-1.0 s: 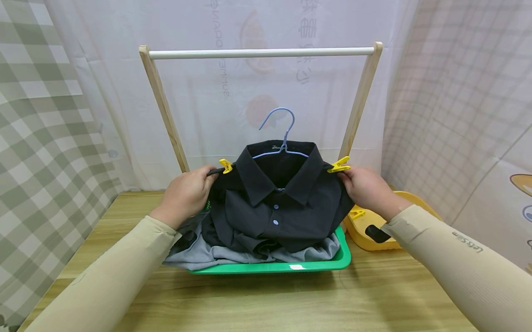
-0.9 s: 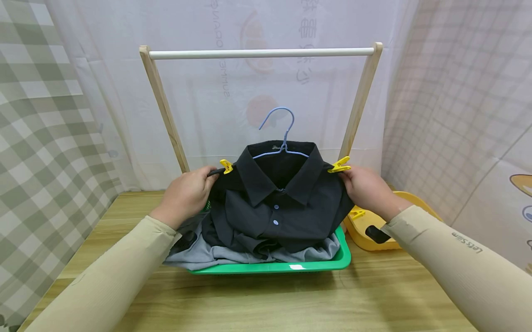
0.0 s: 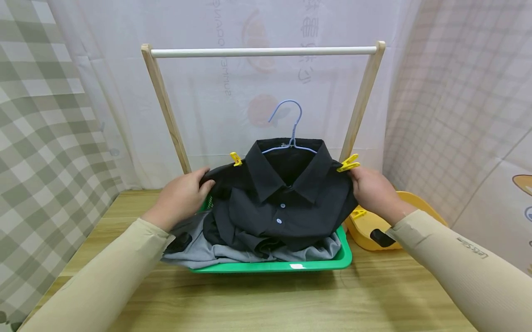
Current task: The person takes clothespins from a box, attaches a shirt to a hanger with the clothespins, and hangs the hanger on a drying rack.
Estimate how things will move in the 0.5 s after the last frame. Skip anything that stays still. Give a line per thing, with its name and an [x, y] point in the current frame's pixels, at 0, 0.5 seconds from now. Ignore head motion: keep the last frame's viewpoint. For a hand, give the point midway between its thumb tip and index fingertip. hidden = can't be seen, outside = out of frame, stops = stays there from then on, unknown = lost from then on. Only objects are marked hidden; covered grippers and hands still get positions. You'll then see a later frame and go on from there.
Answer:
left hand: [217, 176] [211, 190]

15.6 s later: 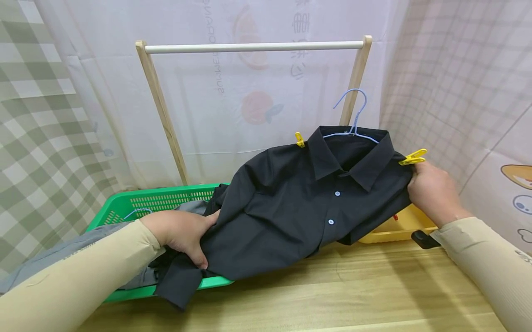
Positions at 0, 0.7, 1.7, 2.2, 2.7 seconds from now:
black shirt clipped to a blue hanger: [303, 203] [305, 202] [311, 191] [321, 187] [319, 191]
left hand: [223, 237] [221, 240] [237, 192] [275, 178] [277, 196]

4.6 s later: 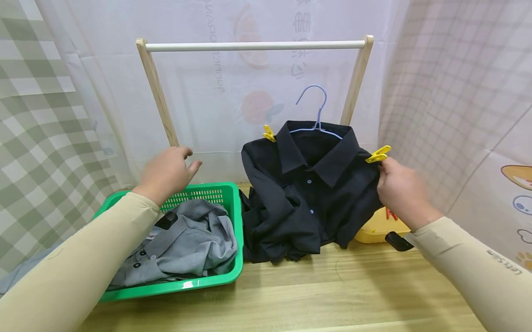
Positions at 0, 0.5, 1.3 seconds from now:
black shirt clipped to a blue hanger: [303, 191] [296, 193] [290, 194]
left hand: [200, 161] [172, 143] [180, 145]
right hand: [389, 171] [375, 173] [364, 174]

